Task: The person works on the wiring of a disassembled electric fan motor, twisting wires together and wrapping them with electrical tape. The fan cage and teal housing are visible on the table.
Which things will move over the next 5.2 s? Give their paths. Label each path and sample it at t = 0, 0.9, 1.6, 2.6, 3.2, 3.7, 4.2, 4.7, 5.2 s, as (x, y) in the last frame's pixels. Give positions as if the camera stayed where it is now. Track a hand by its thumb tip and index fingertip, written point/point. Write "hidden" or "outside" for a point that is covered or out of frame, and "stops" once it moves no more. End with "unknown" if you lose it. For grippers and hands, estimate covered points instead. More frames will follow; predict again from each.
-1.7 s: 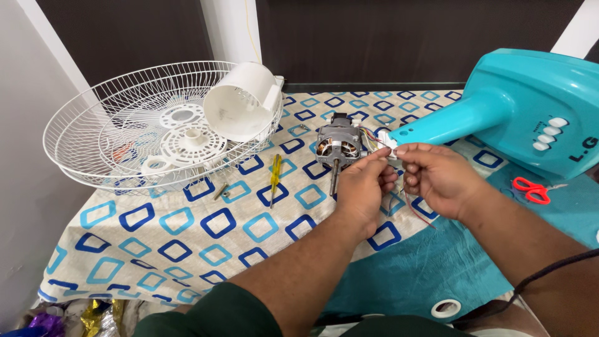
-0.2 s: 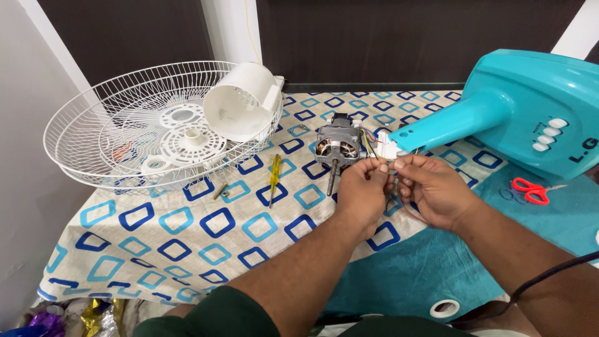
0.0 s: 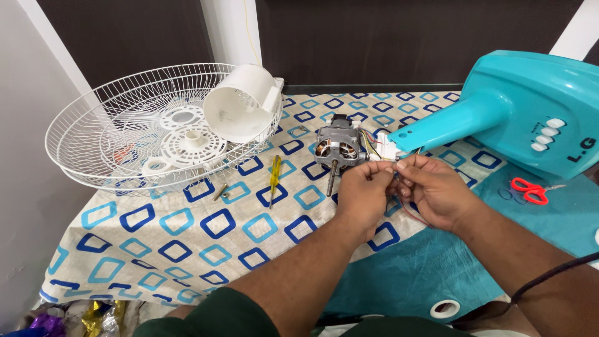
left hand: (390, 170)/(398, 169) (377, 163)/(389, 173) (376, 161)/(383, 167) (374, 172)/(388, 138) (364, 163)/(368, 165) (352, 135)/(345, 135) (356, 152)/(315, 132) (362, 158)/(321, 138) (361, 156)/(320, 138)
right hand: (402, 162)/(403, 174) (397, 171)/(393, 177) (400, 169)/(396, 176) (418, 161)/(417, 115) (415, 167)/(404, 142) (464, 123)/(465, 139) (442, 136)/(432, 151) (451, 118)/(435, 141) (426, 121)/(414, 135)

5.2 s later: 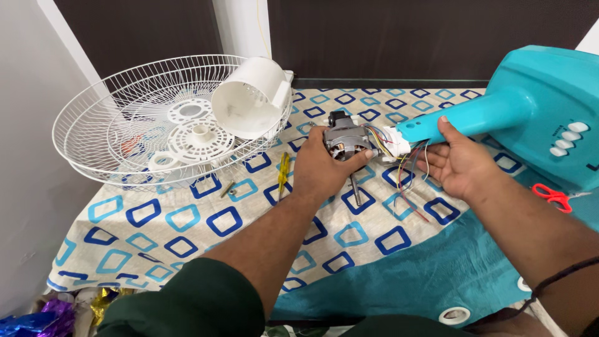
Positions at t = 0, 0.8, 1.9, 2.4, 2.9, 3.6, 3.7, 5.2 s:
grey metal fan motor: (344, 139) (335, 134) (331, 137) (336, 137) (334, 134) (338, 133) (345, 130) (385, 100)
teal fan base housing: (529, 110) (543, 108) (536, 108) (544, 109) (574, 102) (539, 108) (536, 107) (564, 90)
white plastic neck joint: (395, 142) (404, 139) (398, 141) (404, 142) (441, 126) (405, 156) (407, 155) (410, 148)
bunch of coloured wires: (408, 178) (408, 178) (408, 178) (408, 178) (444, 168) (430, 183) (431, 183) (460, 181)
left hand: (373, 156)/(331, 136) (362, 151)/(320, 123) (357, 151)/(315, 127) (361, 154)/(323, 130) (358, 149)/(318, 125) (358, 149)/(321, 122) (361, 148)/(324, 116) (411, 124)/(390, 109)
right hand: (443, 120)/(429, 134) (461, 114)/(438, 125) (452, 120)/(429, 137) (439, 120)/(426, 131) (481, 109)/(467, 120) (436, 134)/(433, 134) (437, 134)/(436, 133) (444, 126)/(442, 122)

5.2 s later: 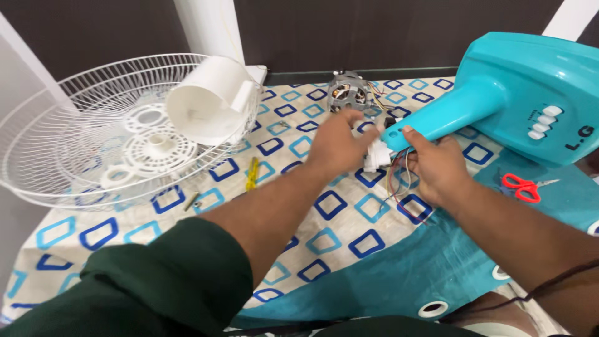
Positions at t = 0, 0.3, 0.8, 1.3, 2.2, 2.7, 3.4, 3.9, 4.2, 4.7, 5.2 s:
teal fan base housing: (505, 96) (501, 107) (496, 108) (483, 111) (470, 119) (474, 122) stops
white plastic neck joint: (377, 154) (382, 158) (377, 159) (358, 156) (315, 166) (283, 174) stops
bunch of coloured wires: (400, 182) (384, 199) (384, 199) (384, 199) (384, 199) (384, 199) (382, 220) (385, 220) (387, 213) (362, 224) (363, 205)
left hand: (379, 132)/(360, 118) (385, 176)/(365, 131) (379, 178)/(371, 151) (369, 174)/(352, 132) (313, 159)/(288, 121) (391, 218)/(387, 169) (388, 223)/(372, 197) (386, 200)/(380, 220) (352, 162)/(358, 181) (380, 188)/(375, 195) (367, 184)/(369, 195)
right hand: (409, 132)/(408, 129) (420, 137)/(426, 144) (413, 171)/(382, 131) (398, 165)/(370, 128) (391, 181)/(366, 145) (399, 177)/(379, 140) (390, 188)/(385, 178) (390, 179)/(379, 187) (384, 181)/(373, 188) (364, 211)/(348, 211) (398, 171)/(389, 184)

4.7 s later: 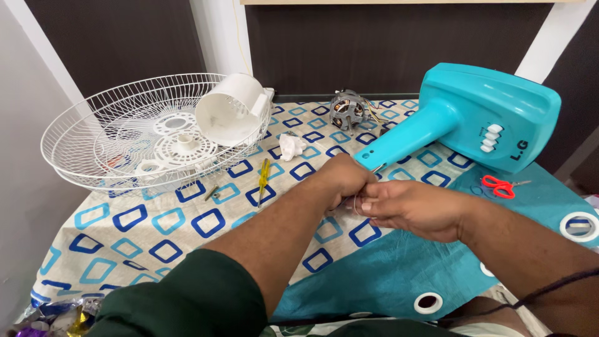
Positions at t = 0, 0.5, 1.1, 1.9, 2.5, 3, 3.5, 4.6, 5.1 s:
bunch of coloured wires: (358, 201) (359, 189) (380, 203) (369, 193) (361, 230) stops
roll of whitish tape: hidden hidden hidden hidden hidden hidden hidden (352, 110) (373, 121)
left hand: (377, 180)/(372, 187) (364, 177)/(367, 187) (388, 211)/(389, 227) (376, 201)/(368, 190) (362, 187)/(352, 180) (385, 186)/(384, 171) (456, 242)/(454, 211) (352, 208)/(347, 197) (339, 137)/(326, 121)
right hand: (361, 198)/(347, 200) (394, 164)/(385, 177) (383, 177)/(372, 186) (374, 178)/(366, 186) (387, 143)/(397, 155) (365, 122)/(369, 121) (386, 60)/(374, 45) (365, 118)/(357, 112) (407, 89)/(383, 103)

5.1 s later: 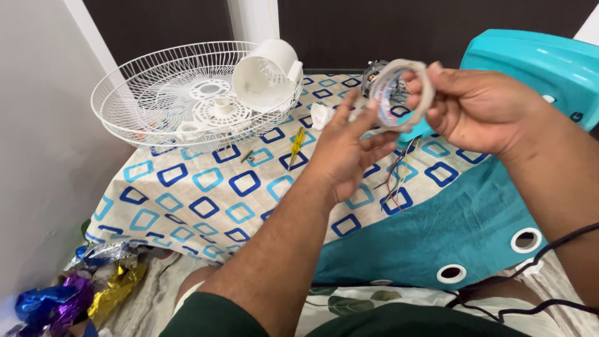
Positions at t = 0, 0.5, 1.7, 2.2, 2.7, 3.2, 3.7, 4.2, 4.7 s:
roll of whitish tape: (402, 95) (388, 92) (401, 134) (397, 139) (390, 142) (388, 134) (381, 128) (378, 128) (378, 134)
left hand: (370, 107)/(357, 97) (402, 111)/(398, 102) (399, 147)/(396, 139) (379, 132)/(388, 128) (388, 123)/(388, 150) (376, 129)/(396, 133) (389, 137)/(394, 124) (394, 135)/(401, 134) (383, 133)/(393, 132)
right hand: (435, 64)/(412, 78) (442, 96)/(425, 97) (417, 139)/(410, 111) (421, 149)/(412, 125) (396, 177)/(396, 162) (400, 161)/(387, 156) (400, 148)/(389, 151) (404, 132)/(391, 140) (405, 138)/(383, 138)

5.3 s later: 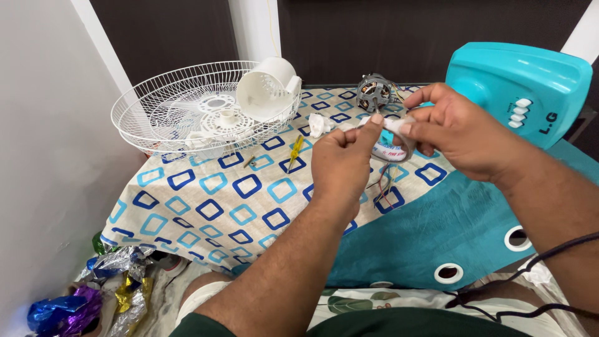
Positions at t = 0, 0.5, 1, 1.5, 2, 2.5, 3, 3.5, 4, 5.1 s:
roll of whitish tape: (388, 139) (376, 130) (370, 127) (372, 127) (386, 154) (390, 160) (394, 166) (394, 166) (394, 166) hidden
small piece of whitish tape: hidden hidden hidden (400, 129) (393, 133) (390, 136) (377, 145) (381, 146) (382, 145) (368, 155)
left hand: (376, 122)/(376, 143) (398, 127)/(397, 146) (387, 124)/(388, 142) (390, 131)/(392, 142) (384, 132)/(378, 130) (384, 133)/(380, 142) (369, 149)/(369, 141) (376, 151)/(370, 140) (379, 150)/(371, 139) (371, 158)/(358, 149)
right hand: (404, 125)/(405, 110) (402, 125)/(402, 114) (395, 126)/(400, 113) (398, 126)/(405, 113) (397, 134)/(403, 114) (388, 140)/(394, 129) (387, 145)/(386, 139) (389, 146)/(386, 139) (389, 146)/(386, 137) (377, 166)/(374, 157)

